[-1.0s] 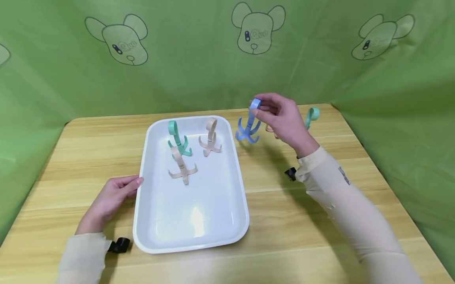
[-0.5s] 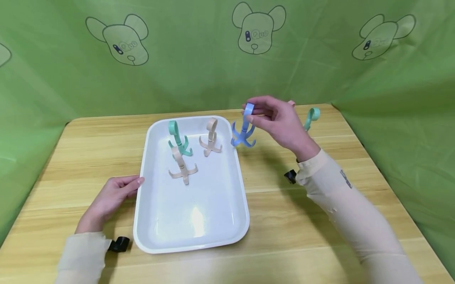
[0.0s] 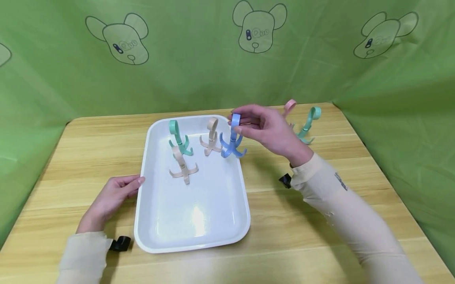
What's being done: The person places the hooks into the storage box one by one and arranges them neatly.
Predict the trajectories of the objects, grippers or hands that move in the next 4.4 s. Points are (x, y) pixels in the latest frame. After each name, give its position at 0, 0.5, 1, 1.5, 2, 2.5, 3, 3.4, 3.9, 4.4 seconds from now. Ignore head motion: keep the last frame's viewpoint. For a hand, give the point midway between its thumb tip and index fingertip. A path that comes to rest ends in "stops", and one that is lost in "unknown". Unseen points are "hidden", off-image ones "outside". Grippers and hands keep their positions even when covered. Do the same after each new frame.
blue plastic hook: (233, 139) (223, 147) (218, 158) (216, 161) stops
right hand: (245, 122) (236, 131) (226, 142) (224, 146) (224, 149) (224, 149) (231, 140) (242, 134) (257, 125) (279, 107)

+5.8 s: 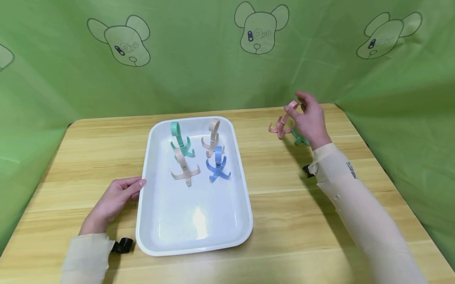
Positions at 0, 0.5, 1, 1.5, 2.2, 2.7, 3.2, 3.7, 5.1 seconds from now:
pink plastic hook: (284, 120) (284, 120) (281, 119) (278, 120) (280, 121) (281, 120) (279, 122) (276, 125) (261, 149)
right hand: (301, 100) (301, 103) (298, 103) (296, 103) (296, 104) (297, 105) (295, 104) (290, 107) (275, 132)

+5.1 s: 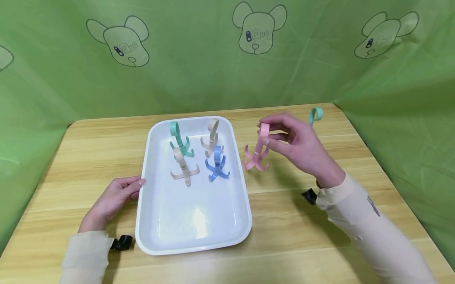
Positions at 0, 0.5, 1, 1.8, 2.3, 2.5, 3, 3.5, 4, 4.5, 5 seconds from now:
pink plastic hook: (259, 148) (247, 165) (229, 180) (201, 195) (190, 202) stops
right hand: (273, 132) (260, 150) (239, 167) (208, 187) (198, 193) (195, 194) (194, 193) (198, 188) (212, 178) (236, 161) (261, 148)

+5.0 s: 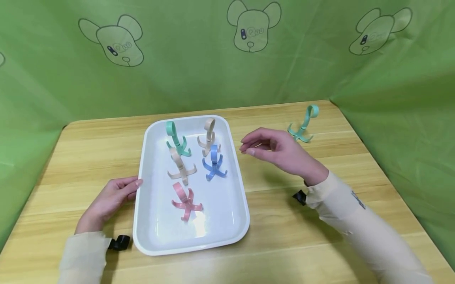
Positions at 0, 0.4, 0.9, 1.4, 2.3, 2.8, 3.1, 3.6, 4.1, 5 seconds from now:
mint green plastic hook: (305, 124) (305, 124) (305, 124) (305, 124) (305, 124) (307, 124) (307, 124) (309, 126) (311, 127) (288, 138)
right hand: (257, 147) (268, 140) (285, 129) (301, 114) (326, 102) (323, 107) (321, 110) (321, 111) (322, 110) (299, 116)

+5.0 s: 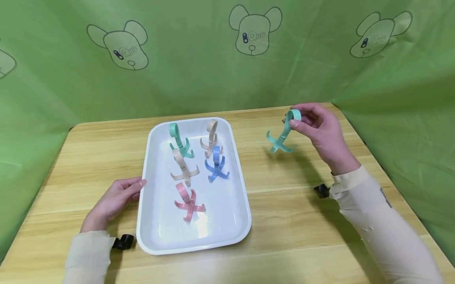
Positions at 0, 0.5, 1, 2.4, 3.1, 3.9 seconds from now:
mint green plastic hook: (285, 133) (274, 141) (262, 153) (225, 180) (217, 192) (214, 197)
right hand: (300, 118) (290, 124) (277, 136) (236, 170) (225, 184) (223, 189)

